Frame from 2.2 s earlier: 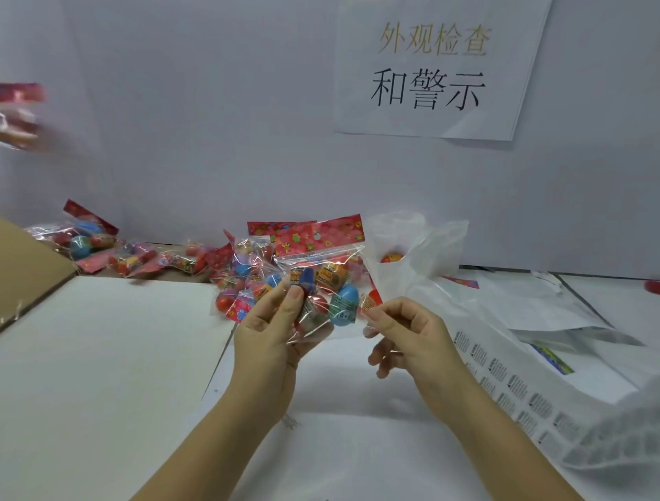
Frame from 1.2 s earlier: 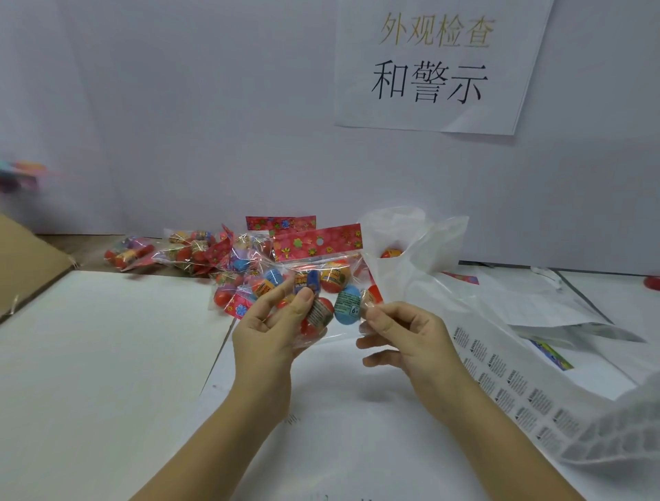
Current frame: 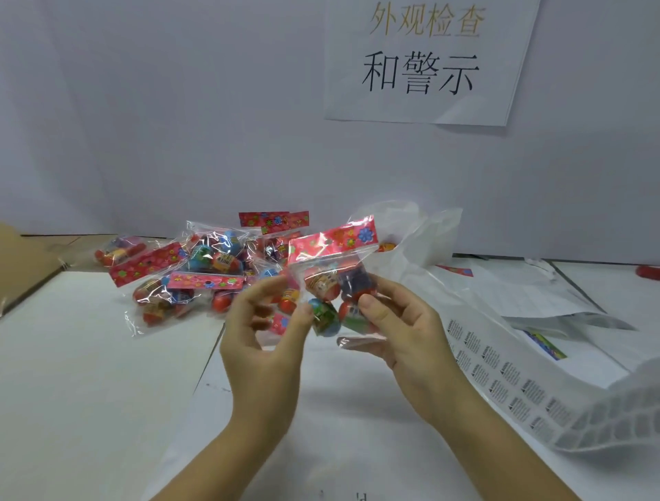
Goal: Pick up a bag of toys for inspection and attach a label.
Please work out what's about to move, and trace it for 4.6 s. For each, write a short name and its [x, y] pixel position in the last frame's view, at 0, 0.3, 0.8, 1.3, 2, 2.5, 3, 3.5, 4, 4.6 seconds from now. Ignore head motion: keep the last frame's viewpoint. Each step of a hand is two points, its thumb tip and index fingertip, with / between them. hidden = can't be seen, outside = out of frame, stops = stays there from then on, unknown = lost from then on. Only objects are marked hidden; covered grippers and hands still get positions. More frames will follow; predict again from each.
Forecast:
clear bag of toy eggs with red header: [336, 284] [337, 287] [341, 285] [334, 293] [344, 322] stops
long white sheet of warning labels: [511, 366] [511, 366] [511, 366] [511, 366] [493, 354] [463, 327] [454, 342] [458, 336] [462, 342] [534, 315]
small white warning label: hidden hidden hidden hidden hidden hidden hidden hidden [430, 261] [580, 243]
left hand: [323, 299]/[290, 277] [323, 306]/[313, 278] [328, 310]/[321, 277] [328, 317]/[313, 287] [430, 377]/[424, 358] [339, 314]/[358, 304] [344, 318]/[372, 328] [350, 327]/[367, 317] [354, 332]/[378, 329] [368, 341]/[369, 315]
right hand: [359, 297]/[353, 275] [367, 297]/[347, 277] [376, 293]/[355, 276] [442, 261]/[454, 239] [450, 304]/[439, 246] [344, 332]/[365, 321] [356, 317]/[375, 327] [375, 315]/[392, 339] [451, 264]/[435, 267] [607, 247]/[592, 263]

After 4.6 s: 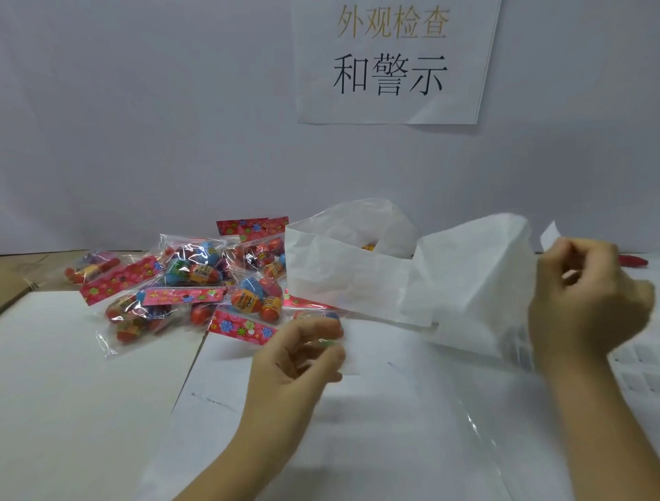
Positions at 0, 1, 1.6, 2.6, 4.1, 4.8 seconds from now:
clear bag of toy eggs with red header: [318, 331] [318, 331] [318, 331] [299, 316] [257, 293] [251, 291]
long white sheet of warning labels: [510, 310] [502, 344] stops
small white warning label: [550, 237] [348, 316] [325, 303] [359, 260] [325, 304] [322, 306]
left hand: [347, 346]/[347, 320] [341, 353]/[349, 307] [319, 333]/[319, 297] [310, 336]/[307, 316] [318, 331]/[271, 277] [316, 330]/[257, 267]
right hand: [574, 240]/[562, 256] [354, 309]/[359, 321] [337, 303]/[335, 302] [318, 324]/[355, 265] [330, 308]/[331, 317] [323, 312]/[329, 322]

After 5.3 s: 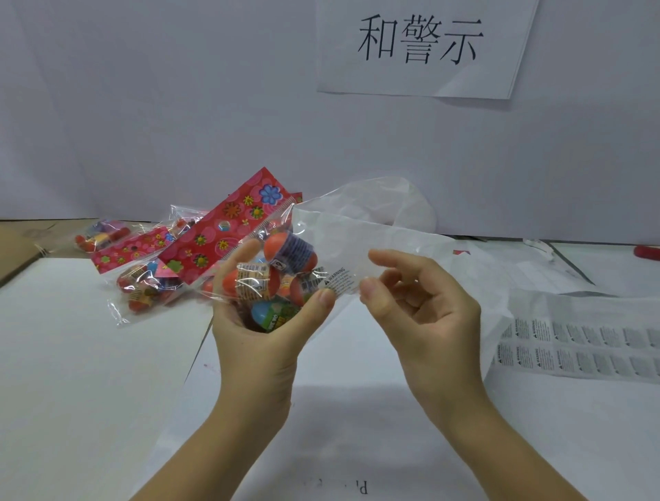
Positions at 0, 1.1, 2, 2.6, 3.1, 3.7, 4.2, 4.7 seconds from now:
clear bag of toy eggs with red header: [264, 262] [278, 269] [286, 270] [296, 270] [302, 281] [340, 312] [345, 312] [348, 267]
small white warning label: [341, 281] [349, 294] [359, 297] [361, 307] [362, 299] [380, 355] [384, 354] [334, 317]
left hand: [346, 312]/[270, 237] [349, 316]/[284, 241] [349, 325]/[295, 251] [356, 328]/[311, 257] [269, 259]/[300, 261] [320, 282]/[345, 295] [321, 276]/[347, 276] [289, 270]/[301, 263]
right hand: [363, 284]/[368, 250] [359, 285]/[361, 285] [385, 254]/[357, 282] [366, 276]/[363, 299] [338, 314]/[334, 286] [367, 281]/[347, 286] [371, 277]/[357, 278] [385, 268]/[386, 257]

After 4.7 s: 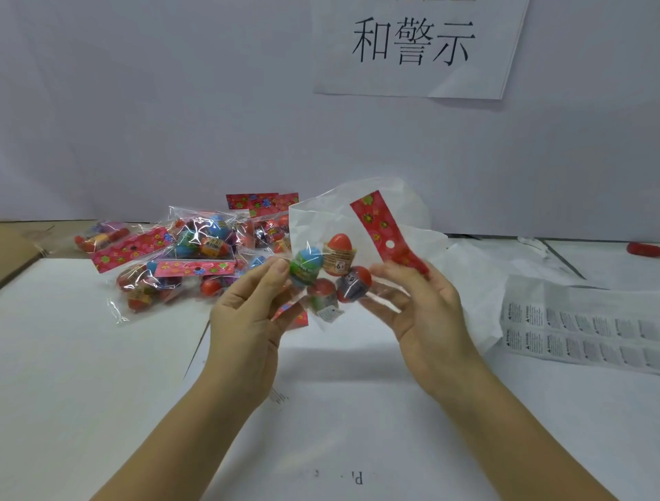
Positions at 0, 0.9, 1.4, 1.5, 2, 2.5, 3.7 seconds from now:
clear bag of toy eggs with red header: [342, 263] [340, 270] [334, 260] [334, 260] [332, 268] [329, 272] [330, 282]
left hand: [285, 266]/[297, 260] [317, 269]/[309, 247] [296, 276]/[315, 264] [295, 276]/[312, 262] [326, 292]/[318, 254] [278, 265]/[290, 260] [317, 283]/[335, 278]
right hand: [379, 264]/[380, 253] [358, 271]/[360, 240] [364, 279]/[363, 246] [375, 271]/[366, 259] [373, 266]/[361, 270] [371, 268]/[363, 271] [348, 306]/[338, 289]

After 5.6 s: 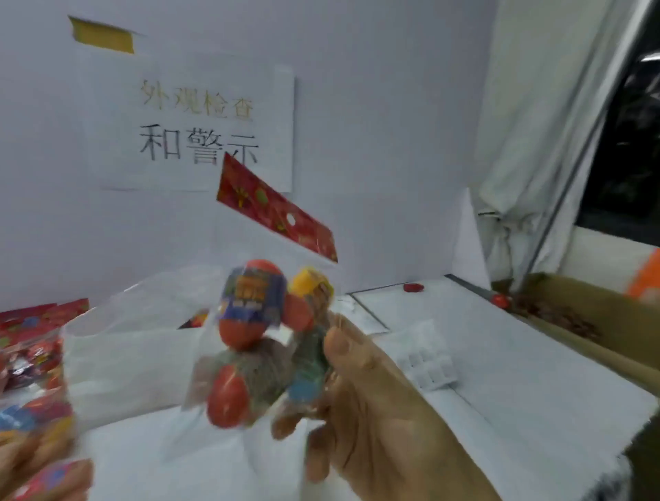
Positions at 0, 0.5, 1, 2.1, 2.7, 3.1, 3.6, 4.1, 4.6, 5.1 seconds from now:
clear bag of toy eggs with red header: hidden hidden hidden [8, 493] [62, 447] [39, 419] [67, 438] [89, 469] [85, 444] [63, 395]

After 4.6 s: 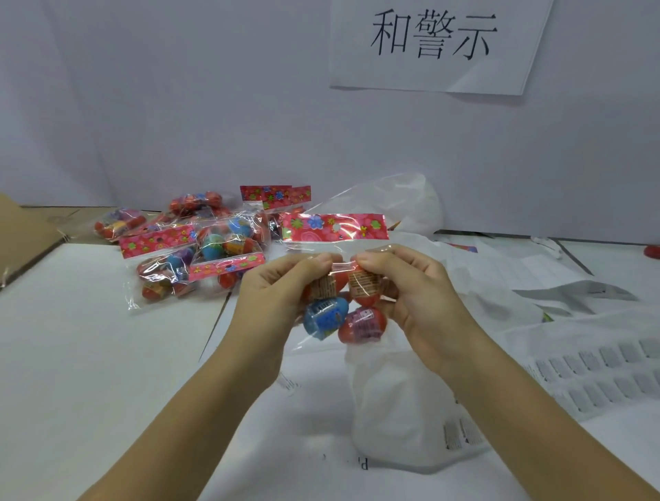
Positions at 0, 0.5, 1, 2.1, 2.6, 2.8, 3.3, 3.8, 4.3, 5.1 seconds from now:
clear bag of toy eggs with red header: [338, 281] [314, 246] [325, 246] [319, 262] [312, 262] [312, 264] [313, 265] [306, 262] [306, 260] [307, 253]
left hand: [329, 256]/[345, 262] [325, 258]/[322, 255] [323, 275]/[307, 253] [311, 268]/[321, 260] [303, 261]/[315, 258] [301, 261]/[310, 260] [300, 260]/[310, 262] [292, 257]/[301, 259] [292, 257]/[301, 256] [307, 256]/[317, 257]
right hand: [354, 255]/[353, 265] [344, 282]/[339, 267] [344, 286]/[350, 268] [348, 282]/[334, 280] [353, 275]/[344, 273] [352, 277]/[347, 280] [350, 283]/[345, 285] [365, 276]/[356, 280] [353, 282]/[349, 287] [312, 318]/[305, 301]

